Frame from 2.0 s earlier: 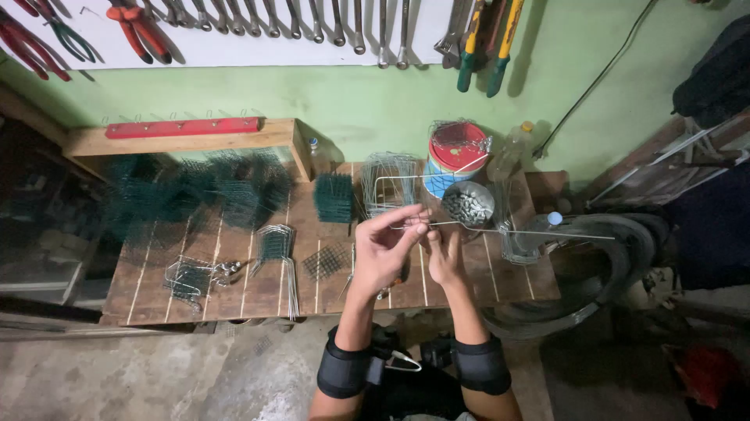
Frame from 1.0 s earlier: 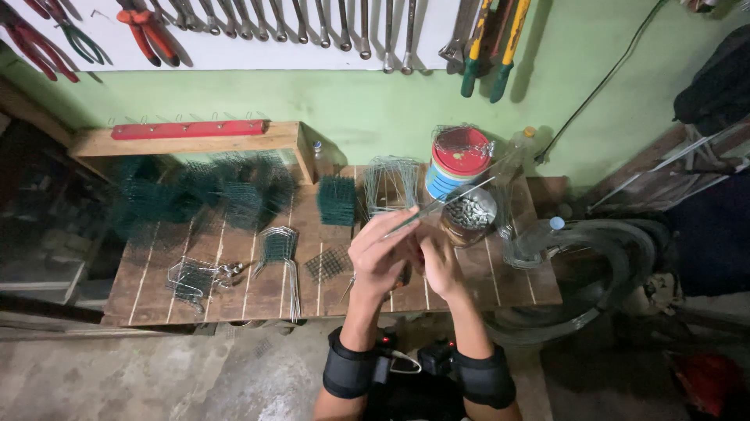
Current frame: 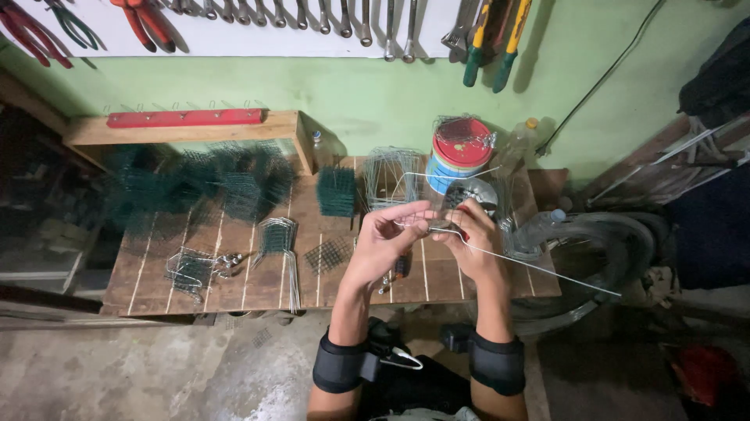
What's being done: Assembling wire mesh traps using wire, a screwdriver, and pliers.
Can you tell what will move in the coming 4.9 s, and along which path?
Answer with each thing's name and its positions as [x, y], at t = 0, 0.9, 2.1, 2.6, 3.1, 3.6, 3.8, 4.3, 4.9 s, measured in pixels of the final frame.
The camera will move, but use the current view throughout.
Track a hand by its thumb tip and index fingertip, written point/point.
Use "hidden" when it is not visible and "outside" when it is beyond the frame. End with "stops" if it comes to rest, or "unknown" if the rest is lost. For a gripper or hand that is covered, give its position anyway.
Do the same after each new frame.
bent wire frame with mesh piece: [441, 206] [425, 196] [405, 184] [420, 187] [432, 189] [437, 191] [435, 189] [434, 189] [394, 182]
red-handled pliers: [454, 228] [446, 220] [466, 219] [465, 221] [458, 216] [454, 216] [452, 215] [451, 218] [442, 218]
left hand: [423, 224]/[428, 204] [427, 218]/[426, 202] [411, 215]/[398, 187] [426, 219]/[416, 194] [420, 213]/[422, 196] [427, 214]/[429, 198] [427, 214]/[428, 197] [433, 214]/[433, 197] [397, 211]/[394, 190]
right hand: [431, 234]/[443, 216] [436, 219]/[430, 209] [444, 215]/[439, 204] [447, 217]/[438, 221] [441, 221]/[445, 216] [436, 217]/[441, 211] [436, 218]/[440, 214] [442, 216]/[440, 209] [430, 227]/[425, 219]

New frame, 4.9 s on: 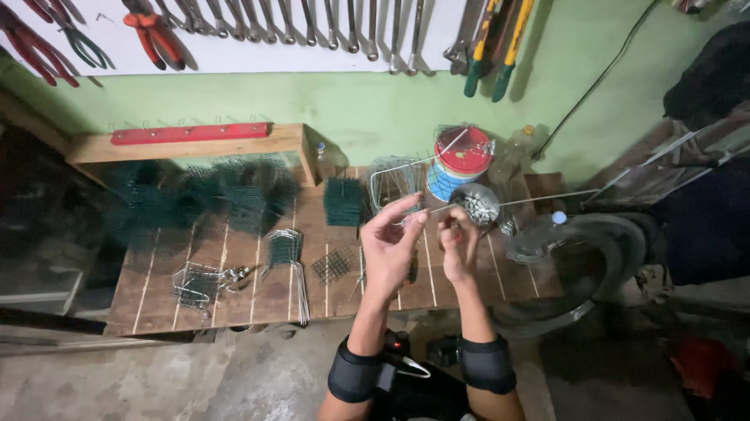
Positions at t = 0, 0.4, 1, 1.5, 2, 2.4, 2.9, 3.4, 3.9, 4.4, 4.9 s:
bent wire frame with mesh piece: [415, 191] [384, 181] [386, 176] [386, 184] [380, 186] [381, 187] [388, 186] [387, 188] [383, 189] stops
red-handled pliers: [459, 225] [449, 210] [447, 205] [448, 216] [440, 217] [441, 217] [445, 217] [444, 217] [440, 222] [434, 224] [433, 223]
left hand: [423, 218]/[419, 198] [390, 210]/[381, 185] [382, 212]/[377, 184] [383, 219]/[377, 198] [375, 216]/[370, 195] [372, 210]/[371, 195] [372, 214]/[376, 191] [370, 220]/[371, 192] [366, 215]/[367, 197] [359, 209]/[361, 195] [365, 212]/[361, 189]
right hand: [449, 233]/[442, 226] [429, 197]/[421, 201] [431, 193]/[419, 203] [426, 204]/[418, 211] [418, 206]/[409, 213] [419, 205]/[409, 213] [426, 206]/[415, 212] [427, 206]/[416, 211] [421, 211]/[412, 215] [415, 211]/[406, 217] [415, 210]/[405, 214]

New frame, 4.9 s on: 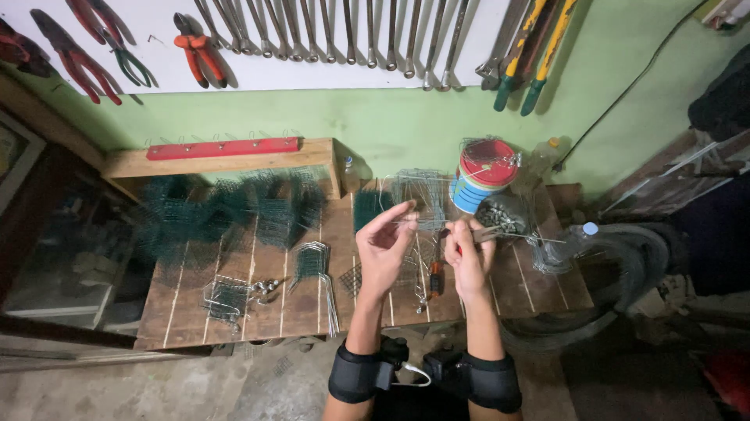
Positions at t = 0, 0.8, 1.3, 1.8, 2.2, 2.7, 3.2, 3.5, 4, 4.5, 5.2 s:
bent wire frame with mesh piece: [424, 205] [422, 201] [417, 198] [412, 206] [410, 206] [412, 201] [410, 203] [402, 201] [412, 204] [422, 206] [430, 213]
red-handled pliers: [479, 236] [476, 236] [470, 235] [468, 237] [467, 236] [466, 235] [462, 243] [459, 242] [462, 245] [469, 244] [480, 238]
left hand: [414, 225]/[409, 203] [417, 229]/[408, 198] [426, 229]/[424, 203] [422, 228]/[418, 213] [421, 223]/[420, 210] [415, 228]/[412, 201] [414, 227]/[410, 203] [408, 222]/[401, 199] [418, 227]/[411, 202] [431, 231]/[427, 209] [441, 236]/[442, 219]
right hand: [461, 223]/[449, 227] [458, 222]/[447, 230] [454, 222]/[441, 230] [449, 225]/[438, 232] [447, 226]/[438, 228] [446, 225]/[437, 230] [432, 234]/[432, 226] [432, 233]/[433, 224] [434, 233]/[431, 225] [446, 231]/[445, 224] [452, 230]/[455, 233]

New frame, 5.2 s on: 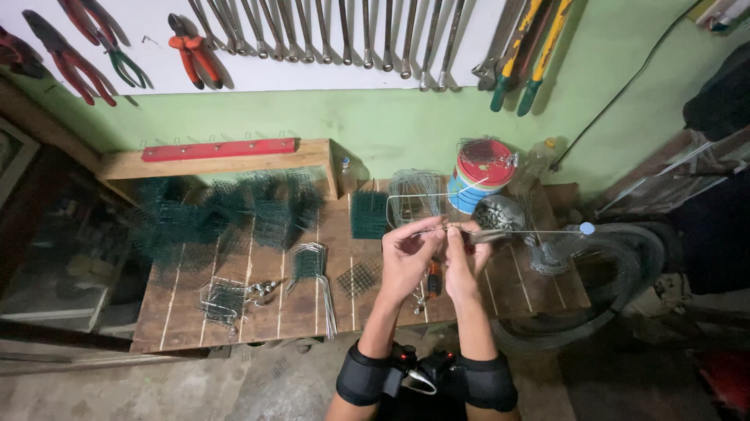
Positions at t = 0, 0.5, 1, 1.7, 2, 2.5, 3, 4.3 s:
bent wire frame with mesh piece: [429, 213] [432, 213] [429, 235] [432, 250] [434, 249] [427, 213] [453, 207] [458, 205]
left hand: [440, 235]/[442, 218] [443, 238]/[442, 218] [417, 237]/[416, 211] [415, 235]/[432, 231] [420, 240]/[432, 226] [402, 217]/[400, 211] [421, 232]/[408, 202] [438, 236]/[436, 216]
right hand: [452, 229]/[454, 233] [455, 229]/[457, 232] [448, 232]/[445, 233] [449, 234]/[439, 232] [451, 231]/[440, 230] [450, 231]/[443, 220] [471, 220]/[462, 232] [461, 228]/[463, 254]

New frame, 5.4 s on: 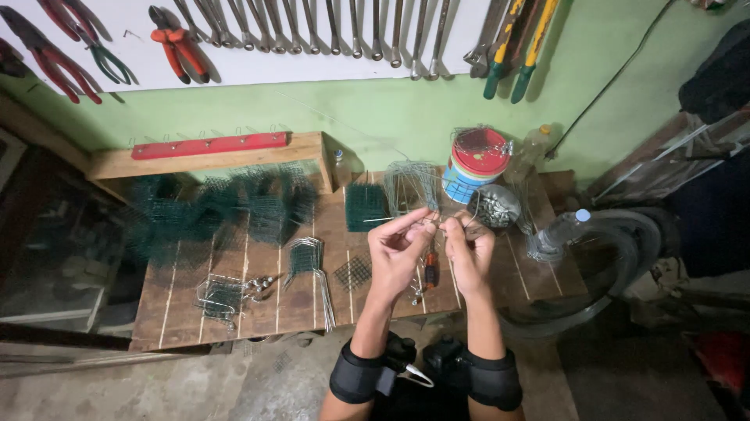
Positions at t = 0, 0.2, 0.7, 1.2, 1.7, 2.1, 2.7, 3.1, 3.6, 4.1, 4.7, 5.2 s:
left hand: [429, 229]/[428, 210] [429, 230]/[426, 205] [422, 225]/[418, 201] [426, 229]/[421, 204] [429, 231]/[426, 209] [431, 230]/[428, 208] [432, 236]/[424, 199] [426, 234]/[428, 206] [427, 231]/[428, 208] [421, 225]/[422, 212] [415, 231]/[419, 204] [413, 224]/[413, 210]
right hand: [452, 222]/[451, 243] [451, 223]/[444, 236] [438, 235]/[432, 226] [436, 234]/[438, 227] [441, 229]/[440, 228] [444, 227]/[448, 227] [448, 226]/[444, 223] [456, 223]/[451, 225] [457, 224]/[452, 226] [451, 227]/[447, 226] stops

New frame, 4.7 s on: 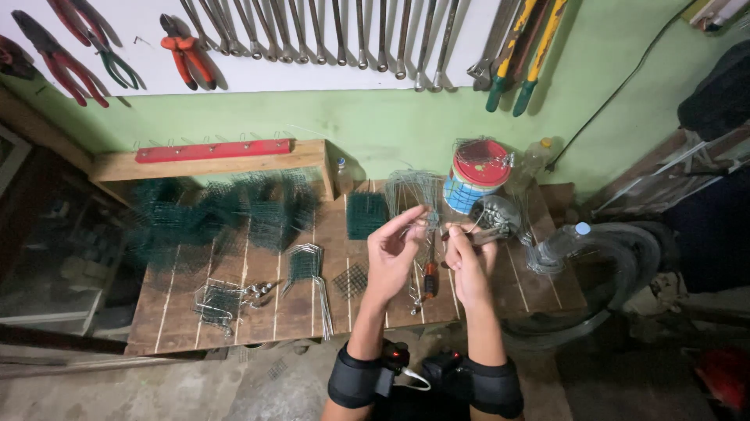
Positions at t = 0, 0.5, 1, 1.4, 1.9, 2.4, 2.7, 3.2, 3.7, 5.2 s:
bent wire frame with mesh piece: [451, 203] [447, 204] [447, 206] [458, 202] [467, 197] [461, 201] [455, 204] [448, 204] [444, 206] [441, 205]
red-handled pliers: [478, 236] [477, 238] [477, 239] [489, 237] [494, 235] [489, 236] [485, 242] [481, 242] [479, 242] [471, 243]
left hand: [418, 235]/[422, 208] [416, 228]/[416, 214] [414, 232]/[412, 215] [421, 236]/[423, 211] [431, 252]/[435, 213] [424, 232]/[427, 213] [418, 227]/[419, 213] [413, 224]/[410, 210] [410, 228]/[407, 212] [407, 226]/[404, 212]
right hand: [454, 230]/[449, 230] [451, 231]/[446, 231] [451, 232]/[446, 232] [465, 226]/[460, 227] [474, 224]/[468, 225] [463, 228]/[457, 228] [459, 233]/[457, 232] [452, 234]/[449, 237] [453, 233]/[449, 238] [444, 235]/[440, 231]

